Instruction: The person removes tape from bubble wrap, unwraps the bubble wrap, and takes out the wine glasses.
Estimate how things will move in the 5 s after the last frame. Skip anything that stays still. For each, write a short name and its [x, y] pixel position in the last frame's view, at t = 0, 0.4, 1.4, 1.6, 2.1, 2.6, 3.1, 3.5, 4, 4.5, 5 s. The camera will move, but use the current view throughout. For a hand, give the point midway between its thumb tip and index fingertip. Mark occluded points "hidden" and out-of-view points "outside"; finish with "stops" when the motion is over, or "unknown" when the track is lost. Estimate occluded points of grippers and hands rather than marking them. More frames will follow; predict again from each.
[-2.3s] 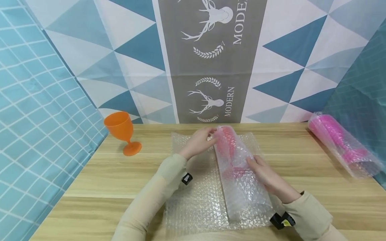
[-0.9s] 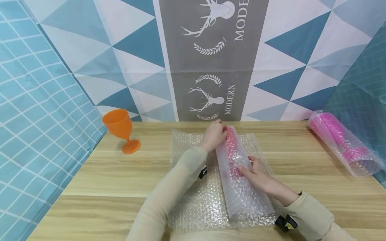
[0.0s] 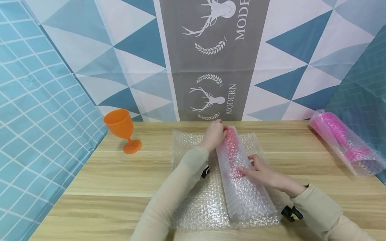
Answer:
right hand: [242, 164] [245, 151] [228, 134] [229, 134] [228, 134] stops

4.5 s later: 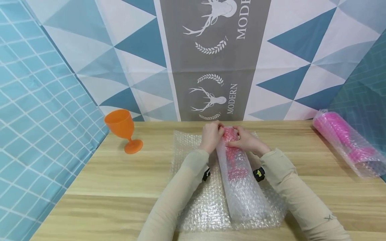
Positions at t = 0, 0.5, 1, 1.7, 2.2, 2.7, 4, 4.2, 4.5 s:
clear bubble wrap sheet: [239, 177] [239, 177] [235, 177] [232, 177] [231, 177] stops
left hand: [220, 127] [220, 127] [217, 130] [215, 133] [214, 133] [211, 134] [204, 137] stops
right hand: [227, 135] [227, 135] [229, 134] [229, 135] [224, 135] [220, 139] [219, 143] stops

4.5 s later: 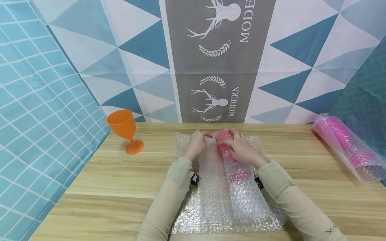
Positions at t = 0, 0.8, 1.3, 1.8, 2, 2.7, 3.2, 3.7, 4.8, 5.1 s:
left hand: [204, 140] [203, 138] [200, 141] [201, 140] [201, 140] [201, 138] [199, 139] [197, 143] [196, 147] [197, 144]

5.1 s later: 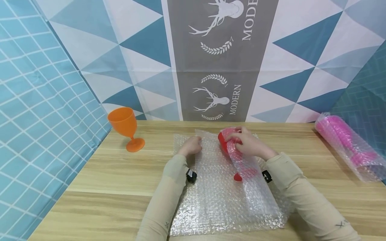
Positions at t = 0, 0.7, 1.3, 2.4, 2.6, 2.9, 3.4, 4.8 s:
red plastic wine glass: [232, 150] [233, 149] [234, 149] [239, 149] [239, 149] [241, 149] [242, 149] [250, 148]
clear bubble wrap sheet: [232, 179] [233, 178] [234, 178] [235, 178] [236, 178] [237, 178] [238, 178] [241, 176]
right hand: [229, 143] [227, 145] [232, 145] [239, 142] [239, 141] [242, 139] [244, 140] [255, 140]

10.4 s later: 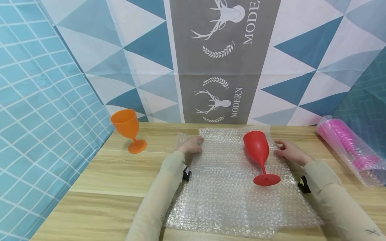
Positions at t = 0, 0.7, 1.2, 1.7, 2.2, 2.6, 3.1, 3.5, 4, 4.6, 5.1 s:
left hand: [199, 146] [194, 140] [194, 130] [212, 128] [237, 135] [245, 136] [251, 140] [254, 143] [254, 144] [255, 144] [255, 139]
right hand: [273, 148] [279, 155] [279, 156] [282, 161] [282, 163] stops

